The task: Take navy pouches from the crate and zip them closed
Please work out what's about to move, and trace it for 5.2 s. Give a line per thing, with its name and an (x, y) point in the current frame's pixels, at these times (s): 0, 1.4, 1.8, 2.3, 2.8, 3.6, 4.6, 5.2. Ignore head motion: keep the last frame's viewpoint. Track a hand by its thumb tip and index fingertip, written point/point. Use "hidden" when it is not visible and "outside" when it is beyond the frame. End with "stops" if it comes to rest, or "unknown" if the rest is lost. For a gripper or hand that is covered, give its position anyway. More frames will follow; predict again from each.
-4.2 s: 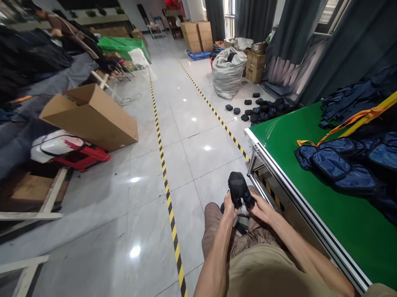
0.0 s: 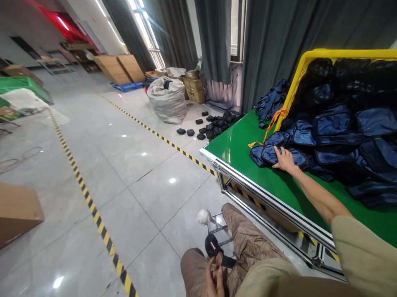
navy zip pouch: (295, 158) (232, 227) (228, 226) (202, 216) (209, 216) (210, 212) (204, 215) (214, 224)
right hand: (273, 165)/(276, 146) (246, 209)/(253, 220) (239, 230)/(237, 228) (211, 194)/(221, 203) (204, 202)/(209, 209) (206, 190)/(216, 198) (199, 199)/(207, 207) (207, 197)/(215, 207)

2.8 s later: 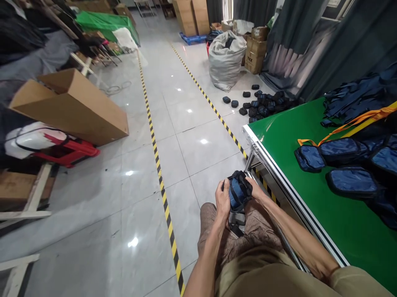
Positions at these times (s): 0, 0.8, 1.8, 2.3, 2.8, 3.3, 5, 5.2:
navy zip pouch: (239, 190) (241, 187) (232, 185) (238, 197) (243, 200) (240, 195) (261, 241) (264, 239)
right hand: (239, 176)/(239, 183) (244, 166)/(249, 177) (232, 170)/(236, 179) (240, 172)/(244, 184) (247, 191)/(245, 198) (251, 183)/(248, 187) (273, 228)/(265, 222) (272, 221)/(267, 216)

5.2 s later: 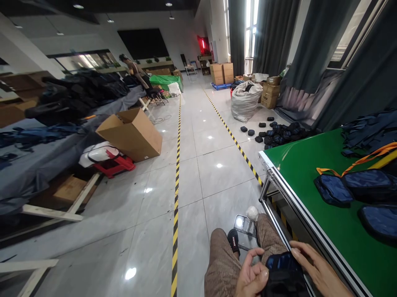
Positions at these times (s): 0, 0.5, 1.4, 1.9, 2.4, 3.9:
navy zip pouch: (284, 276) (286, 288) (297, 157) hidden hidden hidden
navy zip pouch: (334, 190) (334, 190) (334, 190) (325, 187) (291, 236) (250, 212)
left hand: (264, 273)/(262, 253) (285, 280)/(274, 278) (254, 246)/(253, 243) (271, 268)/(271, 265) (278, 221)/(282, 236) (233, 213)/(234, 215)
right hand: (293, 253)/(288, 249) (294, 278)/(291, 268) (323, 179)/(321, 176) (328, 196)/(326, 198) (318, 265)/(306, 250) (245, 220)/(245, 226)

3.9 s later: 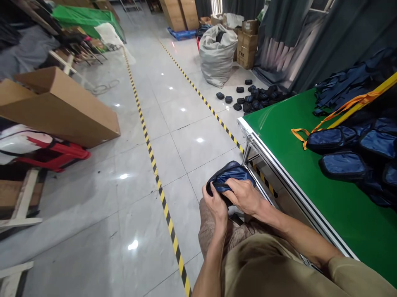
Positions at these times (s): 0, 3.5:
left hand: (212, 183)/(214, 184) (218, 179)/(224, 181)
right hand: (224, 187)/(225, 192) (242, 165)/(245, 175)

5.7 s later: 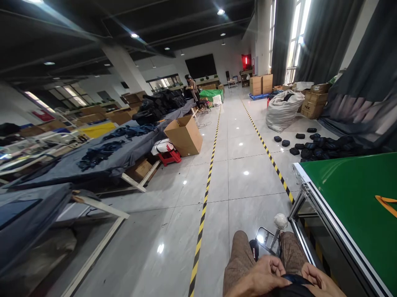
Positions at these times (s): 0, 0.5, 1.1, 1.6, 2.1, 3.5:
navy zip pouch: (294, 287) (299, 280) (340, 189) hidden hidden hidden
navy zip pouch: outside outside outside outside outside (290, 215)
left hand: (296, 286)/(282, 278) (287, 275)/(291, 272) (277, 255)/(277, 248) (277, 262)/(272, 253) (325, 280)/(318, 279) unknown

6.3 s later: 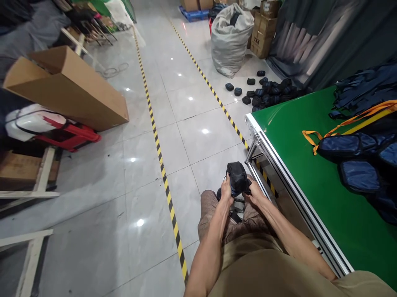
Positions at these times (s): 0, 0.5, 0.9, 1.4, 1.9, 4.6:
navy zip pouch: (238, 178) (240, 183) (232, 189) (254, 226) (252, 232) (266, 184)
right hand: (242, 176)/(247, 183) (242, 185)/(247, 192) (248, 179)/(245, 176) (251, 212)/(246, 205) (252, 225)/(248, 224) (278, 168)/(278, 169)

